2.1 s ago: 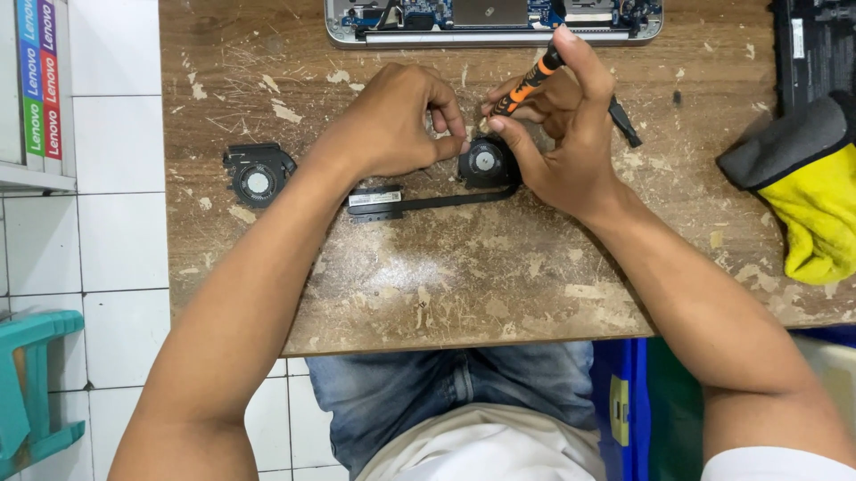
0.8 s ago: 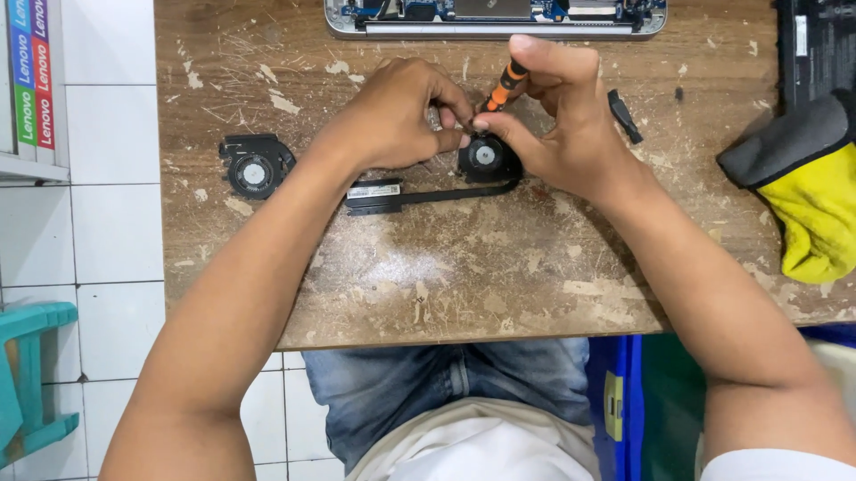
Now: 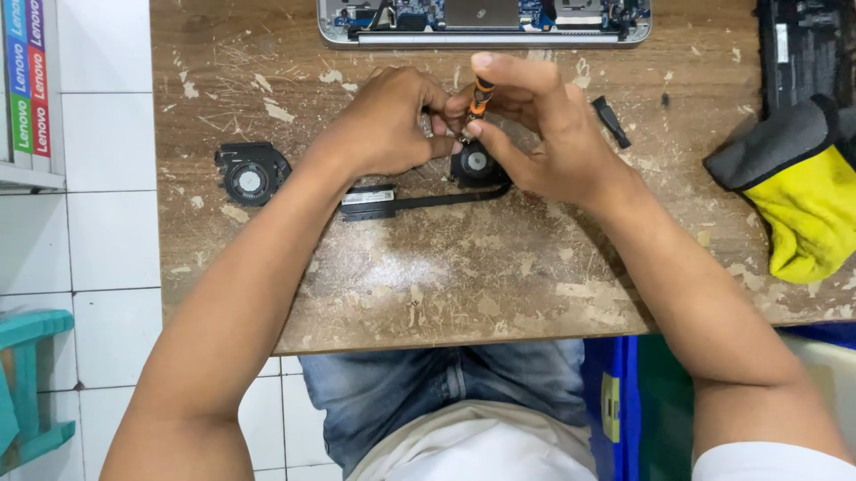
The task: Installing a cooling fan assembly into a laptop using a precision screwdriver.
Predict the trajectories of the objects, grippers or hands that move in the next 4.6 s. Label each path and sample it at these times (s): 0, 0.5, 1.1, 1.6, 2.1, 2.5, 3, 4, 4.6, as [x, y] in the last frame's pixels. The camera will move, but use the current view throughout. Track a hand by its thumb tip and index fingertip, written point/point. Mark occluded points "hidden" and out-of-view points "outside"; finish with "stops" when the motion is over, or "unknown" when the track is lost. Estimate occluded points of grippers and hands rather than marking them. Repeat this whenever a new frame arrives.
orange and black precision screwdriver: [477, 102] [484, 95] [517, 87] [556, 77] [556, 120] [605, 147] [671, 183] stops
black dual cooling fan and heat pipe assembly: [372, 203] [370, 201] [371, 201] [378, 202] [379, 207] [386, 198] [390, 200] [366, 188] [426, 139]
left hand: [458, 153]/[453, 142] [459, 155]/[456, 142] [463, 153]/[467, 139] [477, 150]/[468, 143] [453, 139]/[453, 142] [457, 114]/[464, 106] [473, 126]/[475, 117] [516, 191]/[530, 112] [494, 191]/[505, 188]
right hand: [470, 129]/[484, 64] [465, 127]/[486, 59] [470, 120]/[536, 41] [522, 99]/[586, 20] [541, 127]/[532, 111] [509, 143]/[492, 104] [501, 189]/[491, 95] [533, 146]/[510, 94] [555, 137]/[541, 83]

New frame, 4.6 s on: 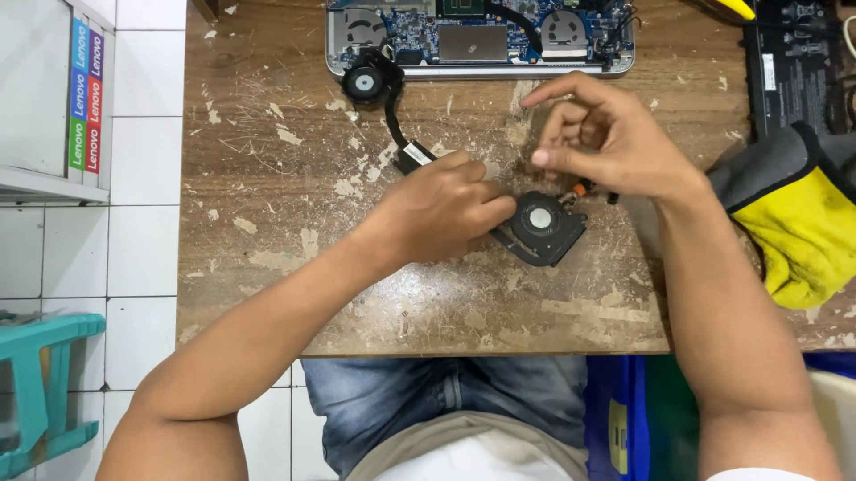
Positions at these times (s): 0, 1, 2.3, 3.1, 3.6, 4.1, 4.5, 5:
black dual cooling fan and heat pipe assembly: [420, 162] [483, 200] [507, 105] [462, 146] [462, 158] [468, 150] stops
opened silver laptop: [480, 31] [480, 31] [483, 37] [471, 122] [470, 126] stops
left hand: [484, 211]/[494, 208] [522, 278]/[482, 282] [495, 142]/[476, 97] [483, 262]/[482, 229] [440, 246]/[449, 226] [426, 248]/[408, 211] [423, 244]/[416, 217] [401, 238]/[384, 215]
right hand: [536, 161]/[522, 113] [491, 170]/[464, 165] [535, 129]/[524, 81] [488, 161]/[469, 130] [487, 174]/[473, 142] [493, 167]/[478, 135] stops

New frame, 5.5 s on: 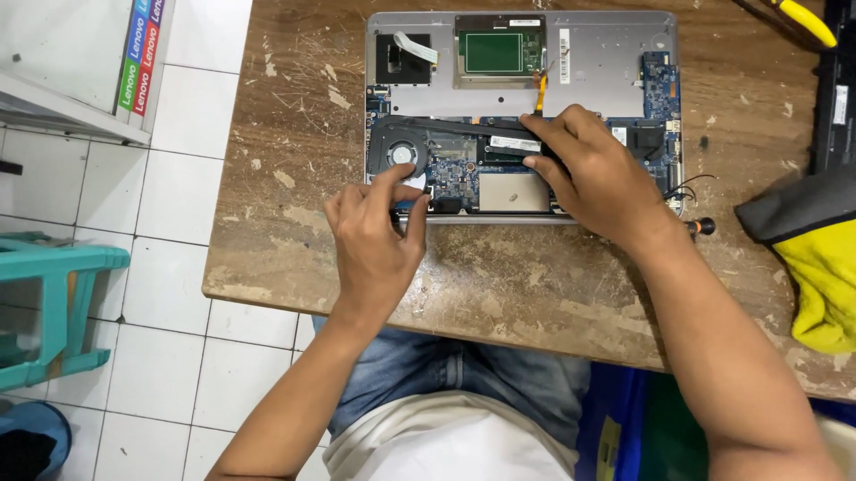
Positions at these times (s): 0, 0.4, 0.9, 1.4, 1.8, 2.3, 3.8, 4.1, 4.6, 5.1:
orange and black precision screwdriver: [693, 228] [693, 228] [693, 228] [693, 228] [693, 228] [693, 228] [681, 223] [682, 229] [706, 121] [567, 30]
left hand: [420, 199]/[414, 167] [404, 193]/[390, 152] [417, 198]/[405, 147] [426, 200]/[412, 152] [488, 224]/[487, 143] [479, 143]/[482, 111] [512, 147]/[529, 121] [515, 150]/[526, 122] [505, 145]/[512, 121] [512, 149]/[510, 123]
right hand: [533, 157]/[527, 124] [530, 164]/[522, 132] [534, 167]/[517, 134] [534, 167]/[519, 137] [529, 161]/[520, 120] [527, 141]/[525, 108] [665, 252]/[652, 223] [658, 241]/[641, 224] [655, 162]/[714, 84] [574, 65]/[606, 26]

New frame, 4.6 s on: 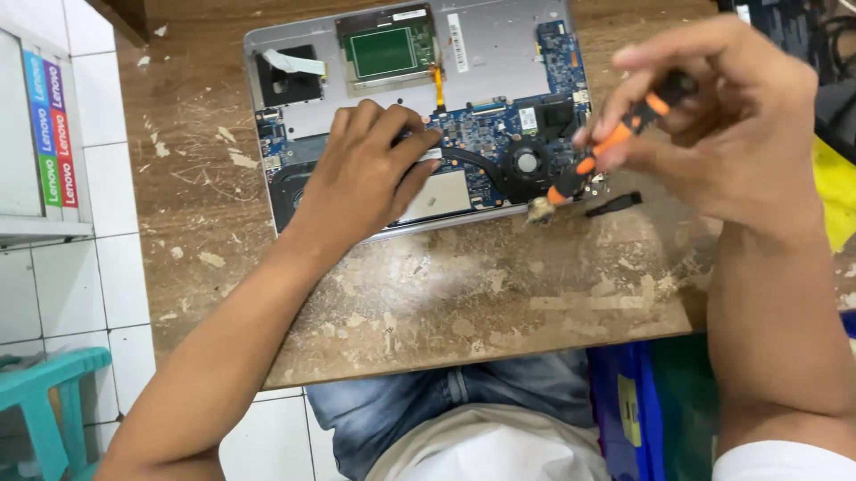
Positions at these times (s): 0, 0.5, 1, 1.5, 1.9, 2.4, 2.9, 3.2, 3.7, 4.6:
orange and black precision screwdriver: [615, 138] [399, 71] [396, 77] [396, 85] [397, 101] [424, 104] [412, 96] [421, 92] [409, 99] [388, 105]
right hand: [587, 155]/[623, 65] [475, 74]/[491, 32] [474, 83]/[493, 39] [460, 109]/[463, 46] [461, 119]/[455, 52] [458, 113]/[473, 49] [453, 111]/[478, 39] [440, 117]/[491, 47] [431, 122]/[475, 54] [447, 111]/[473, 57]

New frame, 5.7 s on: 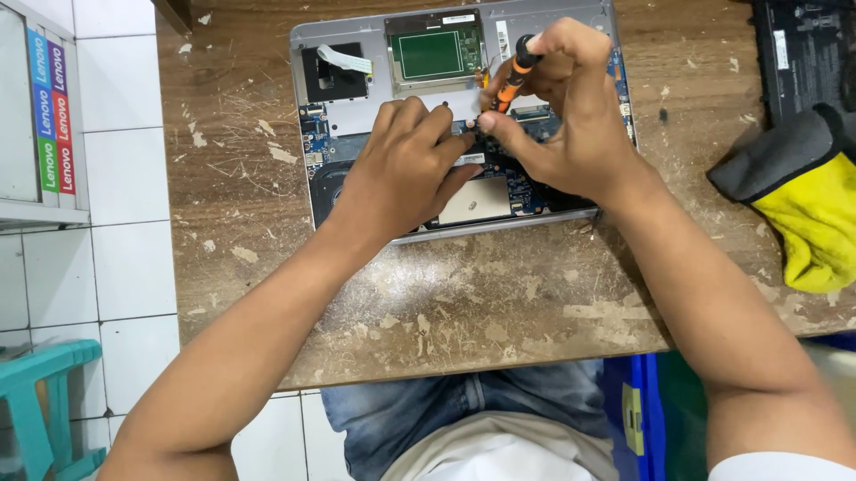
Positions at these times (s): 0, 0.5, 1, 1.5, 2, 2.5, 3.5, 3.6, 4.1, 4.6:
orange and black precision screwdriver: [508, 90] [511, 87] [512, 87] [510, 85] [487, 120] [460, 123] [458, 125] [456, 126] [452, 133] [450, 124]
black dual cooling fan and heat pipe assembly: [471, 158] [471, 157] [471, 158] [464, 158] [443, 149] [447, 151] [449, 154] [449, 154] [459, 153] [462, 151]
left hand: [478, 169]/[464, 140] [477, 169]/[463, 144] [475, 169]/[463, 142] [463, 175]/[468, 138] [424, 160]/[428, 145] [432, 170]/[429, 145] [436, 180]/[431, 144] [436, 176]/[432, 145] [434, 168]/[428, 147] [435, 164]/[424, 145]
right hand: [485, 115]/[532, 60] [497, 114]/[543, 63] [487, 113]/[542, 56] [491, 114]/[541, 50] [470, 154]/[513, 75] [452, 157]/[481, 80] [451, 158]/[471, 92] [450, 157]/[469, 95] [435, 167]/[462, 113] [429, 167]/[466, 97]

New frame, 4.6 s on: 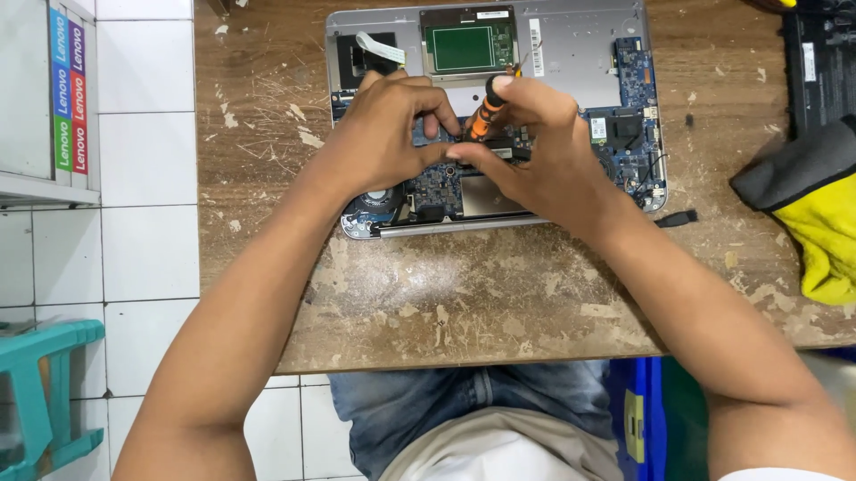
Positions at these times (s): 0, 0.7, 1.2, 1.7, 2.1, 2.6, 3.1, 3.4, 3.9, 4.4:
right hand: [457, 160]/[503, 90] [463, 153]/[498, 95] [456, 158]/[504, 95] [451, 162]/[499, 92] [447, 164]/[494, 100] [450, 154]/[491, 92] [458, 154]/[489, 98] [452, 157]/[493, 101] [451, 163]/[491, 104] [454, 164]/[493, 112]

